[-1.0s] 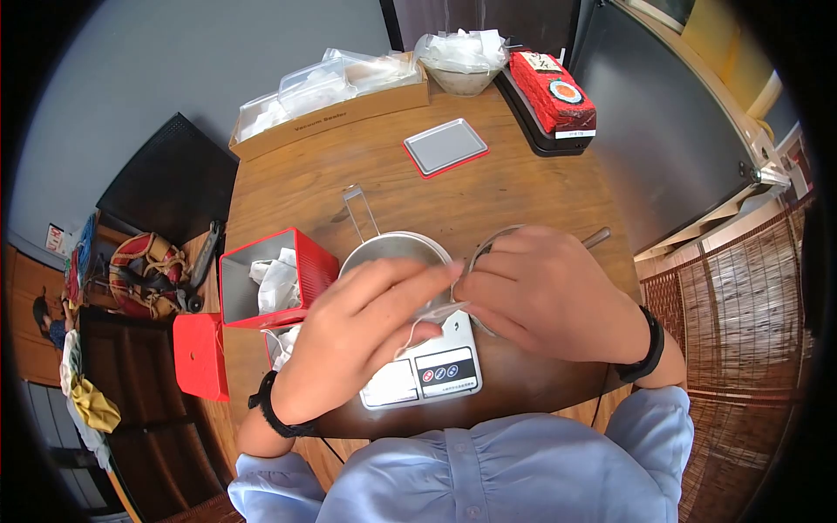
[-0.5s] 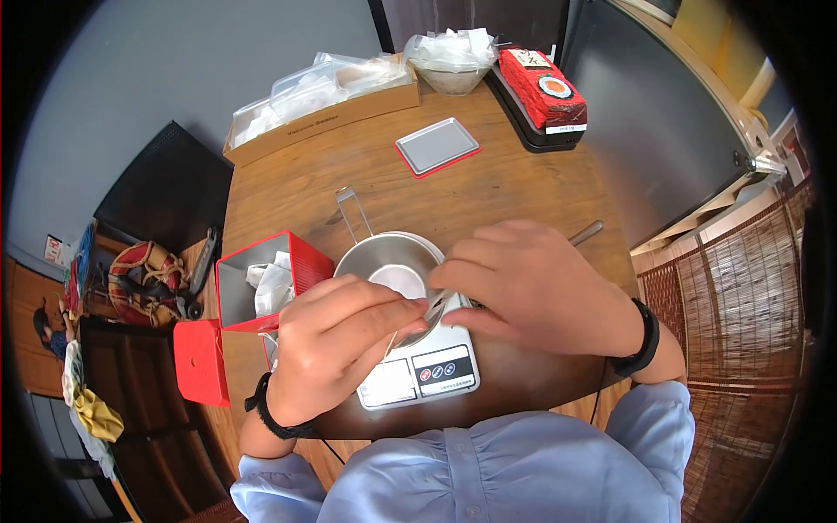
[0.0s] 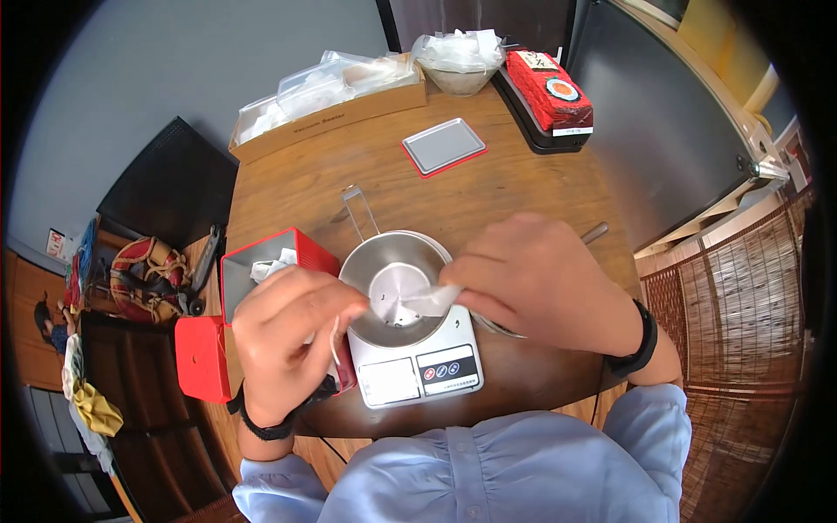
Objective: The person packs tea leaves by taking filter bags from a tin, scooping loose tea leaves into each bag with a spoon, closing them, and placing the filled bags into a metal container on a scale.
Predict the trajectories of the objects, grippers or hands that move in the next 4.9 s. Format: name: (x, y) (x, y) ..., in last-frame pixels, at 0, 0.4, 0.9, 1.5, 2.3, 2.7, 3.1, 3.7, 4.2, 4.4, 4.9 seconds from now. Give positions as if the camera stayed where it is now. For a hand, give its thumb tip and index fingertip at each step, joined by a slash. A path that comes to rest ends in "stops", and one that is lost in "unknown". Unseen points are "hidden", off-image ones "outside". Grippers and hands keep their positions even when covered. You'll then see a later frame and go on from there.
white tea filter bag: (429, 302) (396, 290) (403, 287) (293, 255) (272, 280) stops
white tea filter bag: hidden hidden hidden hidden hidden (302, 331) (382, 315) (452, 324) (437, 324) (433, 335) (423, 364)
left hand: (363, 315)/(357, 303) (335, 315)/(334, 285) (384, 319)/(381, 313) (259, 297)/(261, 282) (278, 369)/(274, 362) (292, 344)/(290, 332) (363, 335)/(381, 317) (424, 354)/(421, 341) (412, 362)/(415, 347) (428, 365)/(442, 328) (416, 378)/(441, 330)
right hand: (461, 299)/(455, 279) (528, 269)/(535, 246) (492, 297)/(472, 240) (493, 296)/(471, 239) (495, 294)/(471, 239) (495, 291)/(474, 238) (490, 300)/(464, 252) (459, 346)/(452, 332) (468, 338)/(463, 332) (476, 347)/(459, 338) (474, 362)/(443, 354)

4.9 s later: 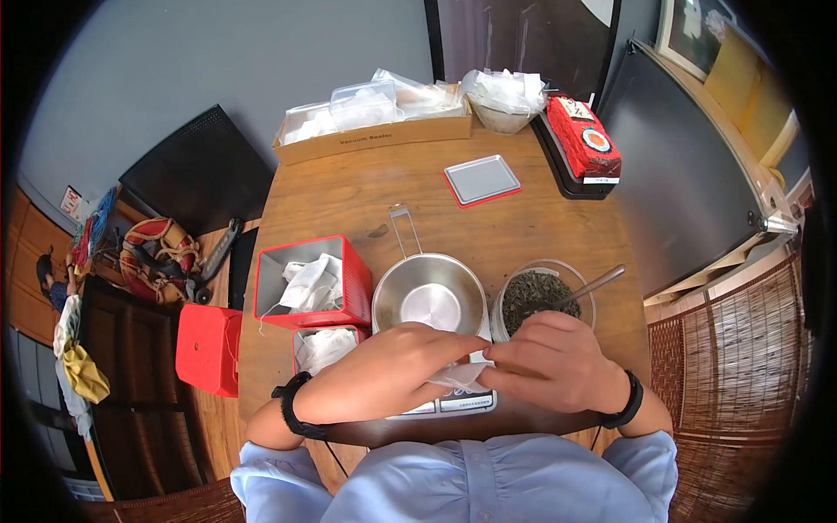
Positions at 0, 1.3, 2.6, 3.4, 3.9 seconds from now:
white tea filter bag: (460, 375) (448, 344) (508, 301) (499, 334) (469, 337)
metal spoon: (579, 292) (563, 321) (555, 289) (609, 298) (609, 298)
left hand: (450, 388)/(479, 347) (418, 346)/(432, 330) (493, 312)/(517, 275) (502, 338)/(483, 326) (436, 353)/(420, 353)
right hand: (505, 378)/(482, 367) (580, 321)/(584, 315) (608, 315)/(620, 307) (521, 352)/(523, 319) (497, 345)/(500, 330)

